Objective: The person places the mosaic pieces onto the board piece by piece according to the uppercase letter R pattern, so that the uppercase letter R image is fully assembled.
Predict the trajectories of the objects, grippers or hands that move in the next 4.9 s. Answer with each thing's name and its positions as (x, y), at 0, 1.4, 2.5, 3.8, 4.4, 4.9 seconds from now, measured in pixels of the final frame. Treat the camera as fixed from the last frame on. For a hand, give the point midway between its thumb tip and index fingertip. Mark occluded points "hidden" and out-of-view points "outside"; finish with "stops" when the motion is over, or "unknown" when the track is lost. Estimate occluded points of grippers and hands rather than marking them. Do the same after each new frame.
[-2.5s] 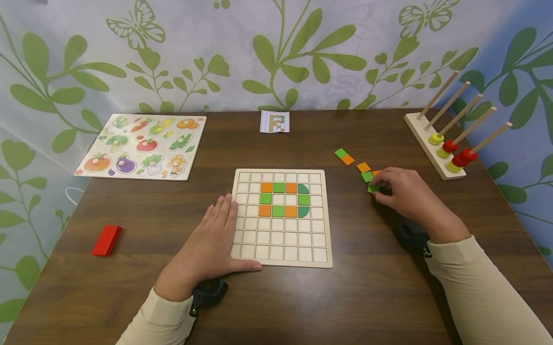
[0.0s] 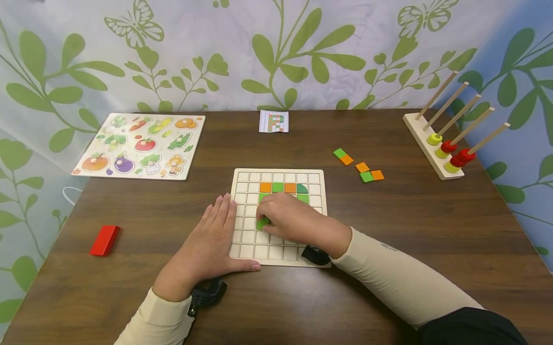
right hand: (268, 227) (299, 196) (361, 171) (378, 178) stops

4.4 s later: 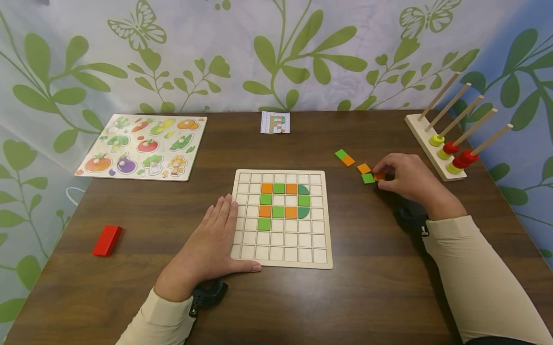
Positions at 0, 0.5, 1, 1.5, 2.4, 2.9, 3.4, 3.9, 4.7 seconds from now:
orange square mosaic tile: (379, 176) (378, 176) (378, 175) (378, 175) (364, 179) (341, 187) (318, 199) (286, 218) (263, 237)
right hand: (382, 178) (382, 178) (381, 178) (381, 178) (367, 181) (344, 191) (319, 203) (287, 224) (266, 242)

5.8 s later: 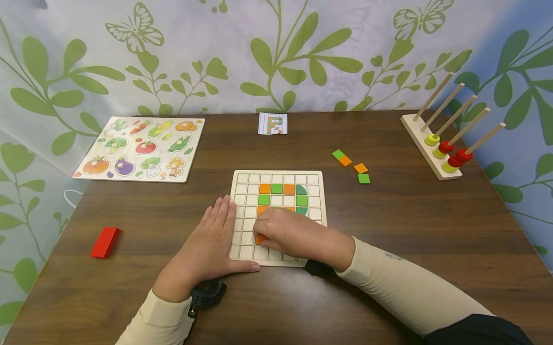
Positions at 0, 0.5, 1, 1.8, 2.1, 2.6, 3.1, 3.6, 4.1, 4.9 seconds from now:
right hand: (264, 242) (265, 243) (269, 239) (305, 199) (317, 188) (274, 234) (266, 242) (280, 229) (323, 195) (360, 178)

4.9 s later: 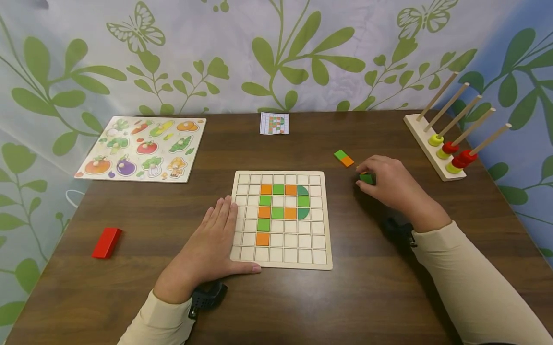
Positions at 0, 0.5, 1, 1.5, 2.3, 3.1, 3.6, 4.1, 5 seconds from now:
green square mosaic tile: (365, 178) (366, 179) (365, 179) (361, 184) (305, 213) (261, 255) stops
right hand: (362, 179) (368, 181) (370, 182) (366, 186) (309, 217) (268, 258) (267, 260) (272, 244) (335, 180)

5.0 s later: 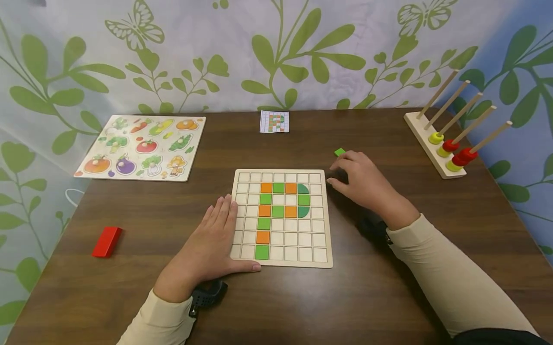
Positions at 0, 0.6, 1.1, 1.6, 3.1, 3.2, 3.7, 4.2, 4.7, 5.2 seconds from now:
orange square mosaic tile: (363, 166) (363, 166) (363, 168) (364, 170) (313, 200) (309, 203) (293, 216) (281, 226) (277, 225) (277, 224)
right hand: (335, 178) (359, 170) (362, 171) (364, 173) (313, 206) (311, 210) (295, 222) (285, 230) stops

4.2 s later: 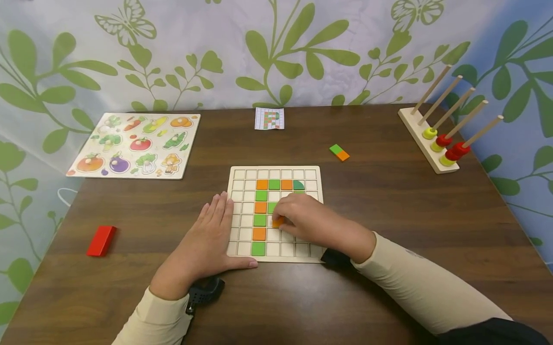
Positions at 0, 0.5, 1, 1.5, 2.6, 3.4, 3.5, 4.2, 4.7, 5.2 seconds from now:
right hand: (281, 227) (277, 228) (280, 226) (303, 192) (341, 152) (338, 147) stops

